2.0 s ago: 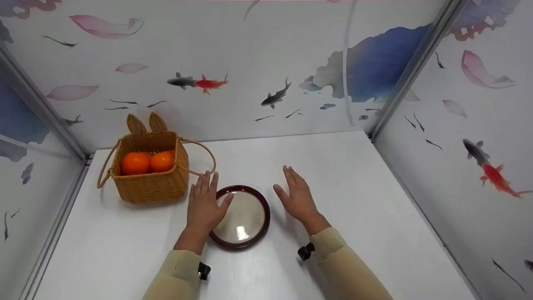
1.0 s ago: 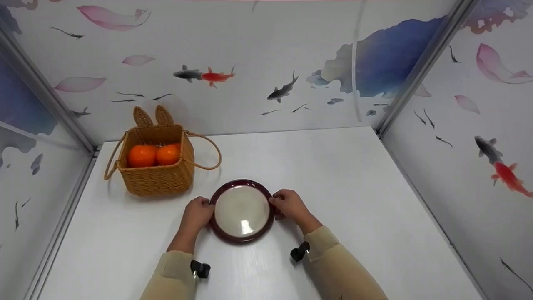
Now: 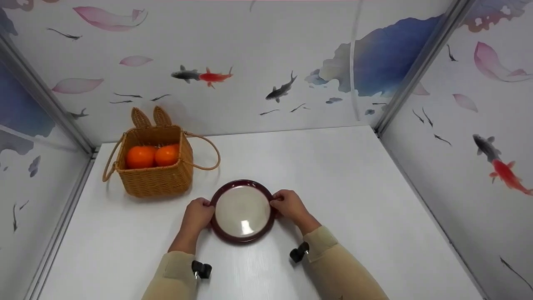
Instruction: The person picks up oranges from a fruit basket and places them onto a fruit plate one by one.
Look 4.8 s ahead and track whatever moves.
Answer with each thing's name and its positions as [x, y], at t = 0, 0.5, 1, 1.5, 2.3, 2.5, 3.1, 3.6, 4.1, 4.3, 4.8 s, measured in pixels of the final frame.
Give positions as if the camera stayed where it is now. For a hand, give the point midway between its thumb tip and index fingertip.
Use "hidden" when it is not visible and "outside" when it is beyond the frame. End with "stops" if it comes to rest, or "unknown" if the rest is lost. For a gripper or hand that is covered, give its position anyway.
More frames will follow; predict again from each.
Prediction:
cream plate with dark red rim: [242, 211] [251, 210] [261, 209] [272, 207] [287, 206] [290, 205] [295, 203] stops
left hand: [217, 207] [226, 207] [236, 206] [248, 204] [264, 202] [266, 201] [271, 199] [272, 199] [255, 186] [237, 178] [190, 162]
right hand: [275, 203] [283, 202] [293, 200] [303, 200] [319, 198] [321, 198] [326, 197] stops

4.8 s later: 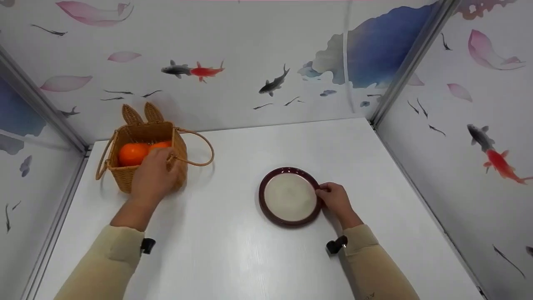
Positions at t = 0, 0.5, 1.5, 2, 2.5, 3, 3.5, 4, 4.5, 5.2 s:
wicker basket with bunny ears: [148, 160] [148, 160] [148, 160] [151, 165] [162, 171] [171, 177] [176, 182] [180, 189] stops
orange: [160, 149] [160, 149] [160, 149] [164, 154] [174, 161] [183, 168] [189, 175] [193, 183] stops
orange: [133, 155] [133, 155] [133, 155] [134, 159] [145, 166] [155, 170] [160, 176] [163, 182] [163, 180] [170, 173]
left hand: [182, 158] [162, 165] [165, 170] [172, 174] [183, 181] [190, 189] [195, 196] [198, 204] [199, 205] [200, 189]

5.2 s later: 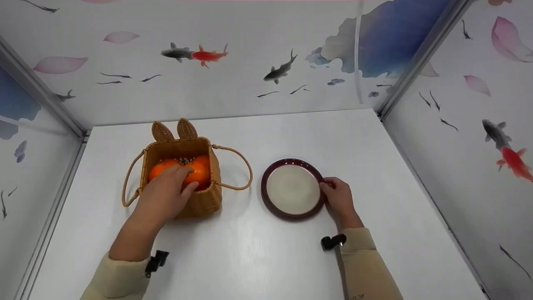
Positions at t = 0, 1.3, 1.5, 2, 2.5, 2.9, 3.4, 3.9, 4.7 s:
orange: [196, 173] [198, 171] [199, 172] [199, 172] [195, 166] [192, 156] [213, 158] [247, 166] [279, 180]
left hand: [201, 181] [211, 171] [213, 171] [213, 171] [209, 166] [204, 156] [226, 159] [258, 167] [288, 181]

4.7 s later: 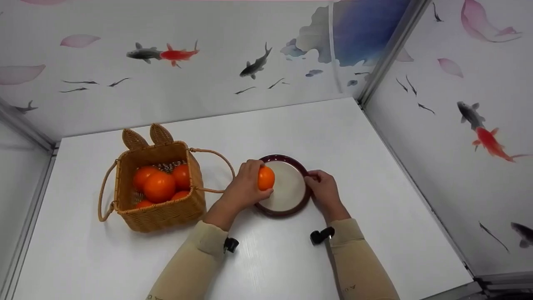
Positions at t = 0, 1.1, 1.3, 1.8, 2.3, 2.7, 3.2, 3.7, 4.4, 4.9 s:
orange: [262, 178] [277, 167] [279, 165] [279, 163] stops
left hand: [272, 178] [287, 166] [288, 165] [289, 162] [285, 160] [274, 149] [236, 139] [185, 143] [171, 175] [175, 183]

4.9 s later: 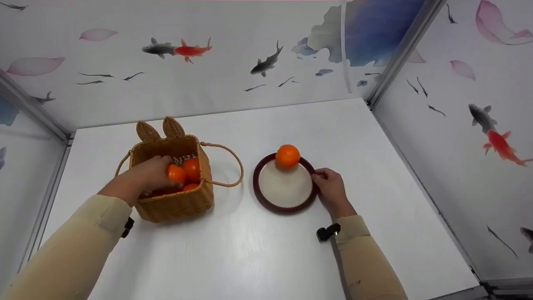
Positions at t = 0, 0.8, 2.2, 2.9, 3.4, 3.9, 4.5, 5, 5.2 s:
orange: [172, 176] [172, 168] [223, 159] [261, 177] [274, 185] [299, 184] [304, 175] [303, 173] [299, 173]
left hand: [184, 175] [184, 168] [232, 162] [268, 178] [283, 185] [306, 184] [309, 175] [307, 173] [304, 173]

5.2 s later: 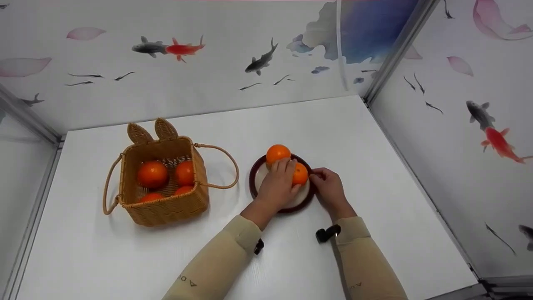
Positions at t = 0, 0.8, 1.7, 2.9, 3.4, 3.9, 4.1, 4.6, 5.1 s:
orange: [185, 172] [185, 172] [185, 172] hidden hidden hidden [185, 171] [177, 170] [173, 163]
left hand: [301, 173] [282, 154] [199, 128] unknown

